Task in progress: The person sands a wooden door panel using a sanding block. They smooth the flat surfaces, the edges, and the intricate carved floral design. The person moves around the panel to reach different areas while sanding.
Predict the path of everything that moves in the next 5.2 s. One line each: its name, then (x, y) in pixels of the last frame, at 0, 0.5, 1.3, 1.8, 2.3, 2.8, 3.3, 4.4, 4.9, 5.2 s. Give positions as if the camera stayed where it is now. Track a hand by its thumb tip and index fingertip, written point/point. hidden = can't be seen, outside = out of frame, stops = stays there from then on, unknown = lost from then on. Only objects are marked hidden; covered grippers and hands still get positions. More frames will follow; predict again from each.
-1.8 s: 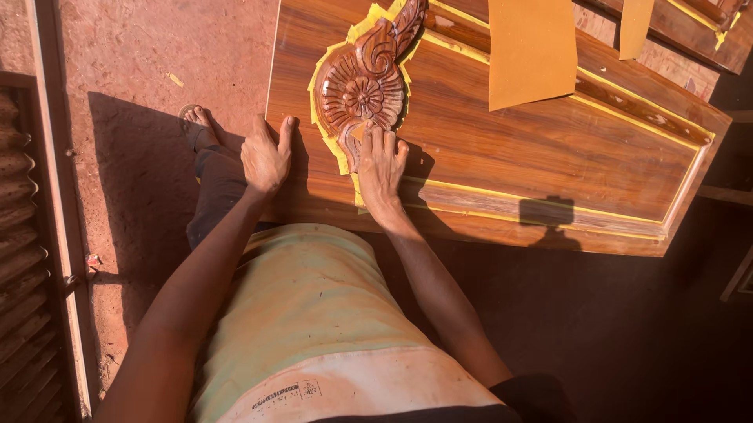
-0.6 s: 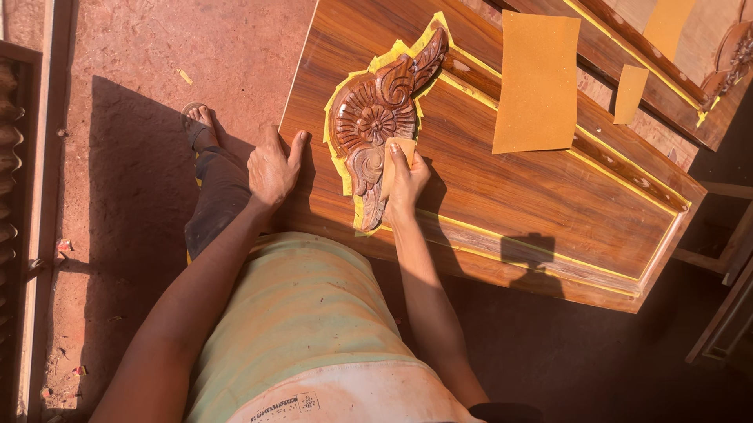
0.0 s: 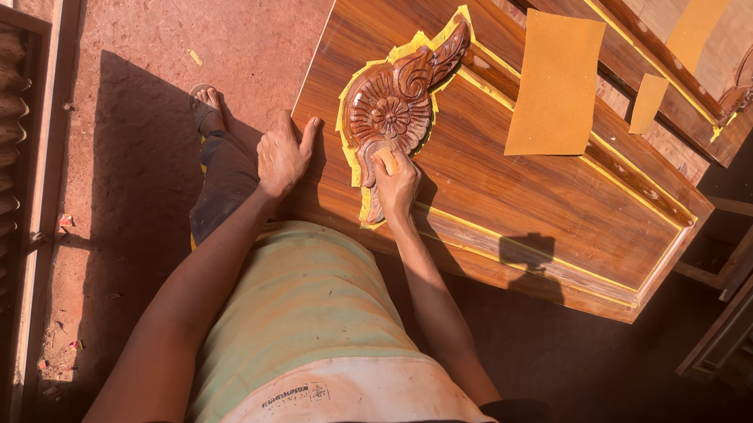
small folded sandpaper piece: (386, 160) (377, 175) (384, 144) (389, 143) (391, 152) (427, 149) (401, 165) (356, 150) (338, 69) (329, 85)
left hand: (317, 122)/(290, 132) (315, 119)/(290, 128) (313, 120)/(288, 127) (313, 120)/(288, 129) (312, 116)/(288, 116) (311, 116)/(289, 119) (309, 108)/(284, 116) (348, 155)/(343, 155) (355, 72)/(325, 57) (353, 79)/(327, 53)
right hand: (374, 158)/(385, 163) (371, 173)/(380, 169) (375, 140)/(381, 144) (384, 139)/(391, 136) (390, 154)/(393, 150) (428, 155)/(429, 152) (410, 165)/(408, 161) (374, 150)/(368, 151) (449, 120)/(462, 120) (449, 121)/(461, 121)

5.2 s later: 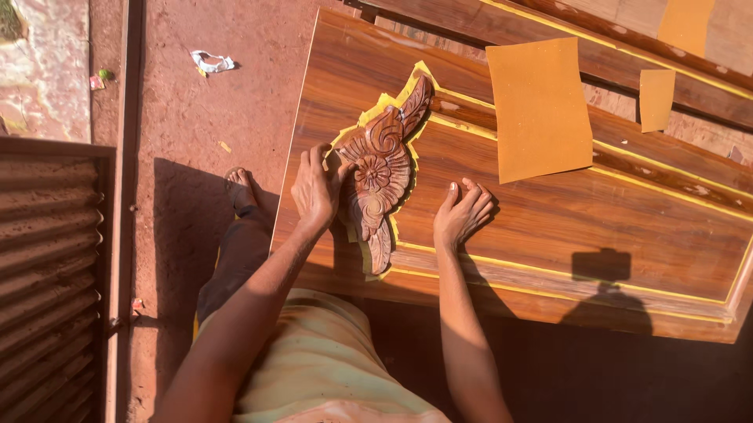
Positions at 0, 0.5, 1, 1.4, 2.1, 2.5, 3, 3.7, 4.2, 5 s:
small folded sandpaper piece: (333, 161) (348, 128) (328, 145) (340, 141) (344, 123) (356, 117) (350, 138) (344, 159) (339, 150) (342, 149)
left hand: (354, 153)/(327, 135) (358, 130)/(339, 124) (342, 151)/(319, 154) (348, 143)/(331, 138) (352, 127)/(341, 131) (364, 127)/(347, 123) (360, 146)/(344, 148) (359, 171)/(344, 176) (350, 159)/(336, 167) (354, 160)/(330, 165)

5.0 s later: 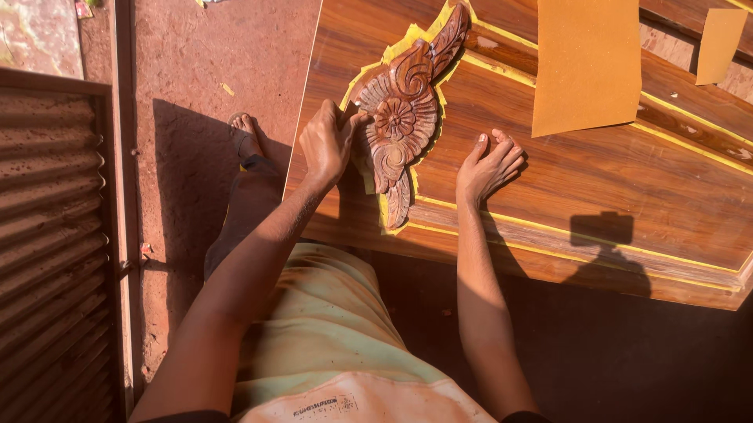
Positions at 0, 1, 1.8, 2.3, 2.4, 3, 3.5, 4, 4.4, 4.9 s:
small folded sandpaper piece: (351, 113) (325, 188) (330, 121) (326, 164) (327, 140) (351, 191) (339, 159) (360, 134) (333, 171) (346, 156)
left hand: (363, 125)/(338, 132) (329, 191)/(336, 178) (339, 126)/(338, 93) (352, 148)/(344, 116) (346, 137)/(336, 104) (372, 190)/(368, 179) (348, 162)/(333, 173) (382, 143)/(356, 144) (331, 167)/(341, 166) (345, 168)/(339, 150)

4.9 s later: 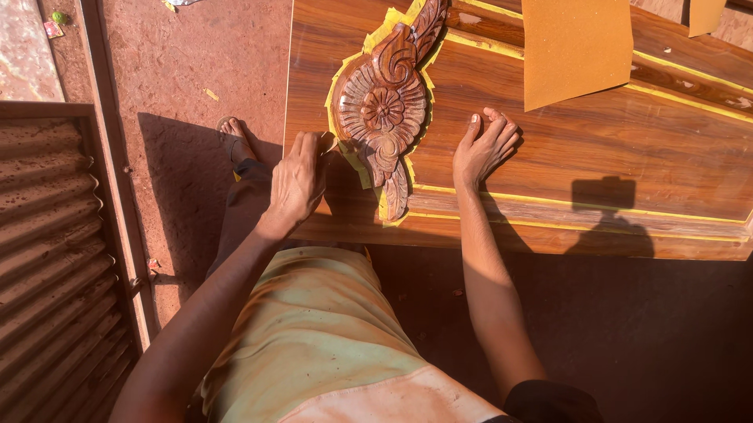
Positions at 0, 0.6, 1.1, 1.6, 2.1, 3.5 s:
small folded sandpaper piece: (326, 143) (339, 135) (364, 127) (329, 143) (353, 125) (335, 186)
left hand: (326, 156)/(318, 137) (343, 145)/(347, 130) (355, 149)/(359, 133) (333, 149)/(331, 144) (350, 151)/(356, 129) (353, 180)/(347, 180)
right hand: (476, 115)/(484, 115) (480, 122)/(489, 120) (481, 122)/(491, 118) (481, 123)/(490, 119) (482, 118)/(493, 114) (372, 198)/(385, 174)

